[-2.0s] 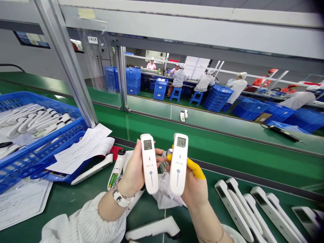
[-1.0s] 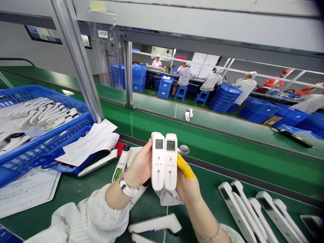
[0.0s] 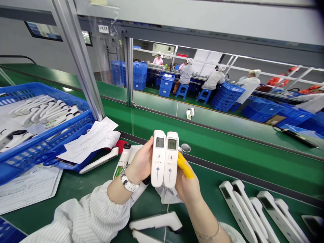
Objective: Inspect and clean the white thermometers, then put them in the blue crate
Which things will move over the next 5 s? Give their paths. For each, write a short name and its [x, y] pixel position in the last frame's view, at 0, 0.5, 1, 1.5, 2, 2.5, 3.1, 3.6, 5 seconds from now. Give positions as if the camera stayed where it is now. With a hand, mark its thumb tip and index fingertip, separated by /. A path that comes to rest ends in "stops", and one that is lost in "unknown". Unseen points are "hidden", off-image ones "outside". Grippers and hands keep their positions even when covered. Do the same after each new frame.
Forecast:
white infrared thermometer: [158, 159] [158, 159] [158, 162] [154, 158] [155, 158] [154, 165] [155, 164] stops
white infrared thermometer: [171, 160] [171, 160] [171, 162] [167, 161] [168, 162] [172, 174] [171, 180] [172, 176] [174, 177]
left hand: [156, 136]/[171, 140] [155, 137]/[171, 140] [173, 153]/[167, 144] [169, 151]/[161, 142] [170, 152]/[162, 142] [165, 147]/[166, 144] [166, 148]/[167, 146] [168, 151]/[166, 147] [171, 154]/[167, 146]
right hand: [180, 158]/[176, 150] [180, 157]/[175, 150] [173, 161]/[168, 154] [163, 178]/[164, 150] [170, 166]/[162, 158] [178, 185]/[173, 190] [169, 207]/[165, 177] [166, 198]/[166, 165] [183, 186]/[171, 165]

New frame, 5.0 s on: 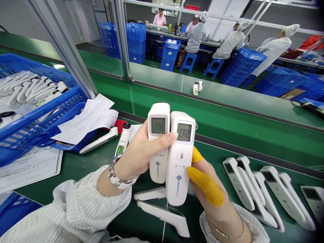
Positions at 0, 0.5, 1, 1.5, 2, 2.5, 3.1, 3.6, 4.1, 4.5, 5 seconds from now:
white infrared thermometer: [159, 143] [159, 143] [159, 143] [153, 132] [148, 128] [145, 126] [153, 139] [160, 170] [156, 170] stops
white infrared thermometer: [180, 159] [180, 158] [179, 158] [169, 136] [163, 130] [159, 127] [166, 128] [168, 130] [126, 143] [112, 130] [130, 133]
left hand: [177, 132]/[172, 123] [178, 132]/[172, 122] [176, 131]/[172, 122] [165, 119]/[158, 114] [159, 112]/[151, 110] [155, 109]/[148, 106] [156, 115]/[162, 121] [172, 159]/[174, 144] [134, 154]/[141, 147] [123, 137]/[121, 136] [134, 146]/[135, 143]

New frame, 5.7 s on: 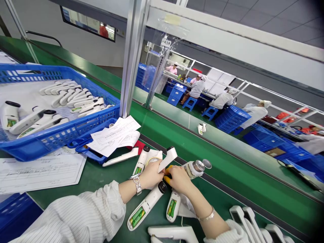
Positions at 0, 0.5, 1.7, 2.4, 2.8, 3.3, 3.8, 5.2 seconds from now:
white infrared thermometer: [167, 161] [166, 160] [170, 170] [167, 161] [162, 165] [168, 168] [168, 167] [166, 164]
left hand: [168, 171]/[165, 170] [167, 171]/[165, 169] [159, 173]/[168, 168] [168, 171]/[168, 167] [158, 154]/[167, 166] [166, 164]/[170, 160] [168, 167]/[171, 161] [171, 173]/[170, 159]
right hand: [166, 177]/[167, 177] [166, 175]/[167, 179] [166, 168]/[168, 170] [175, 167]/[173, 166] [178, 177]/[171, 172] [178, 181]/[170, 173] [173, 188]/[165, 190] [176, 188]/[174, 193]

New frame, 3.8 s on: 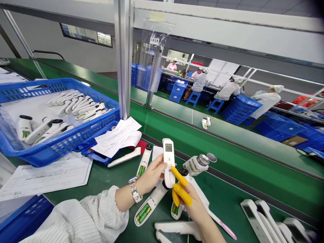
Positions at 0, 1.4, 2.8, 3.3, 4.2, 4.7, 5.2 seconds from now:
white infrared thermometer: [178, 205] [178, 205] [178, 205] [178, 205] [195, 201] [250, 205] [222, 178]
white infrared thermometer: [169, 163] [166, 160] [34, 108] hidden hidden hidden hidden
white infrared thermometer: [178, 228] [178, 228] hidden hidden [195, 224] [243, 206] [224, 176]
left hand: [169, 163]/[172, 157] [171, 168]/[170, 155] [45, 106]/[43, 103] unknown
right hand: [174, 183]/[168, 185] [179, 183]/[178, 189] unknown

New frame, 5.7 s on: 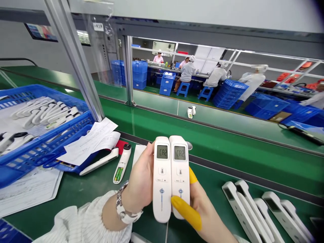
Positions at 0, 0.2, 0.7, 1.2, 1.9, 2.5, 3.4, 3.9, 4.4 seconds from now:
white infrared thermometer: [162, 179] [163, 178] [163, 172] [167, 174] [168, 174] [167, 173] [169, 183] [166, 176] [160, 171]
white infrared thermometer: [180, 177] [181, 177] [179, 176] [180, 174] [187, 173] [186, 175] [184, 179] [182, 177] [185, 175]
left hand: [153, 143]/[169, 144] [156, 145]/[169, 145] [163, 150]/[164, 139] [171, 156]/[162, 140] [171, 158]/[161, 134] [174, 162]/[166, 139] [181, 175]/[179, 161] [174, 165]/[172, 148] [151, 143]/[175, 145]
right hand: [174, 197]/[172, 166] [172, 198]/[171, 174] [172, 202]/[169, 184] [174, 199]/[170, 173] [180, 188]/[182, 166] [181, 187]/[177, 167] [178, 197]/[170, 172] [180, 189]/[174, 165] [197, 179]/[183, 169]

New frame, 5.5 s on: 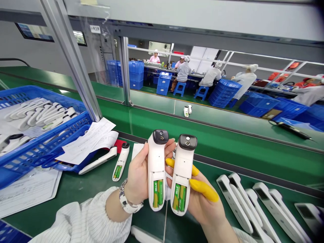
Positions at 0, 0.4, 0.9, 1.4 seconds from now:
white infrared thermometer: [157, 169] [159, 169] [164, 165] [165, 168]
left hand: [149, 142]/[166, 137] [153, 144]/[166, 138] [164, 153]/[162, 138] [169, 156]/[163, 136]
right hand: [189, 176]/[179, 158] [189, 180]/[178, 160] [179, 191]/[178, 158] [178, 190]/[177, 158]

